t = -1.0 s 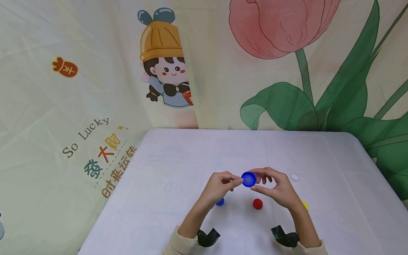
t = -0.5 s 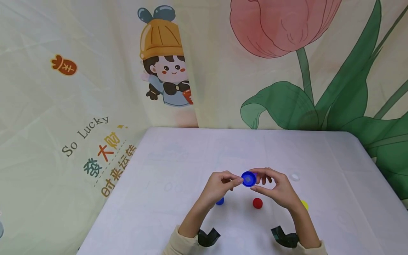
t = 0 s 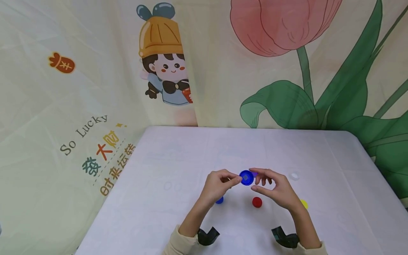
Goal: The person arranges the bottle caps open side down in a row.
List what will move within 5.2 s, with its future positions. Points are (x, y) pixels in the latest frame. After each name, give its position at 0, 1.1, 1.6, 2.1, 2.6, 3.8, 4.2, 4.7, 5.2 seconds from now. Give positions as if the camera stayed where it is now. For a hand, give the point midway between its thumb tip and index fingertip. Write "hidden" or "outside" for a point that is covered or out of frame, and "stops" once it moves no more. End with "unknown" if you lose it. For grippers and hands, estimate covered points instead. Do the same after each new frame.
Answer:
large blue bottle cap: (246, 178) (252, 181) (251, 181) (252, 180) (248, 177) (222, 166) (221, 169) stops
left hand: (230, 177) (236, 181) (236, 181) (236, 181) (233, 178) (209, 167) (209, 169) (209, 170) (219, 160)
right hand: (240, 177) (244, 180) (243, 179) (244, 179) (240, 177) (214, 167) (213, 170) (214, 171) (230, 160)

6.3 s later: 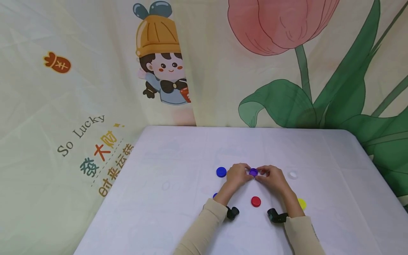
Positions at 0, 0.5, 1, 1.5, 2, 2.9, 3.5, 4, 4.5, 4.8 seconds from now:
purple bottle cap: (253, 172) (256, 169) (258, 171) (256, 180) (256, 181) (256, 182) (256, 178) (258, 180) stops
left hand: (240, 172) (243, 168) (244, 171) (242, 180) (240, 178) (240, 181) (240, 177) (242, 180) stops
right hand: (245, 172) (246, 169) (249, 171) (248, 180) stops

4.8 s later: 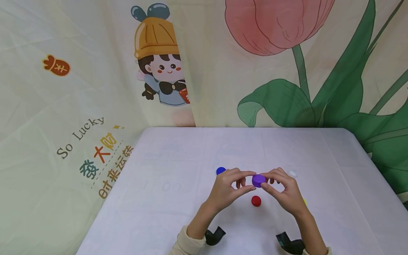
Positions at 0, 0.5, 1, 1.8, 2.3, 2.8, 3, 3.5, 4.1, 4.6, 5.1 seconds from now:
purple bottle cap: (259, 181) (257, 180) (259, 169) (254, 172) stops
left hand: (243, 181) (243, 180) (245, 169) (241, 172) (241, 173) (242, 172) (244, 169) (259, 158) (277, 165) stops
right hand: (249, 180) (248, 180) (250, 169) (244, 172) (245, 174) (245, 174) (247, 174) (270, 161) (285, 167) (283, 173) (282, 170)

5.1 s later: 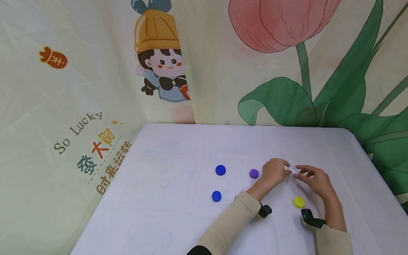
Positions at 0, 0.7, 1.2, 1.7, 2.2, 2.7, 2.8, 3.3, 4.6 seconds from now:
white bottle cap: (293, 170) (291, 164) (284, 172) (282, 173) (278, 174) stops
left hand: (278, 167) (275, 162) (266, 171) (265, 172) (258, 168) (258, 172) stops
right hand: (282, 169) (280, 164) (274, 174) (272, 174) (269, 174) (267, 174) stops

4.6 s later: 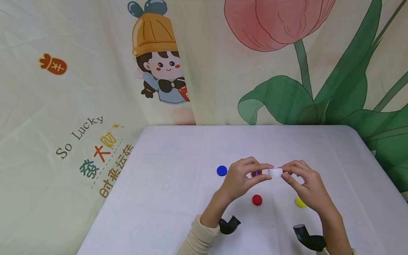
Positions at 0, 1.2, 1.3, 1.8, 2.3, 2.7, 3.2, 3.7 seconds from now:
white bottle cap: (275, 172) (275, 171) (275, 171) (274, 172) (278, 171) (289, 162) (297, 163) hidden
left hand: (258, 172) (258, 173) (258, 173) (259, 172) (263, 171) (274, 162) (282, 163) unknown
right hand: (267, 172) (266, 171) (266, 171) (265, 171) (268, 171) (279, 162) (286, 163) unknown

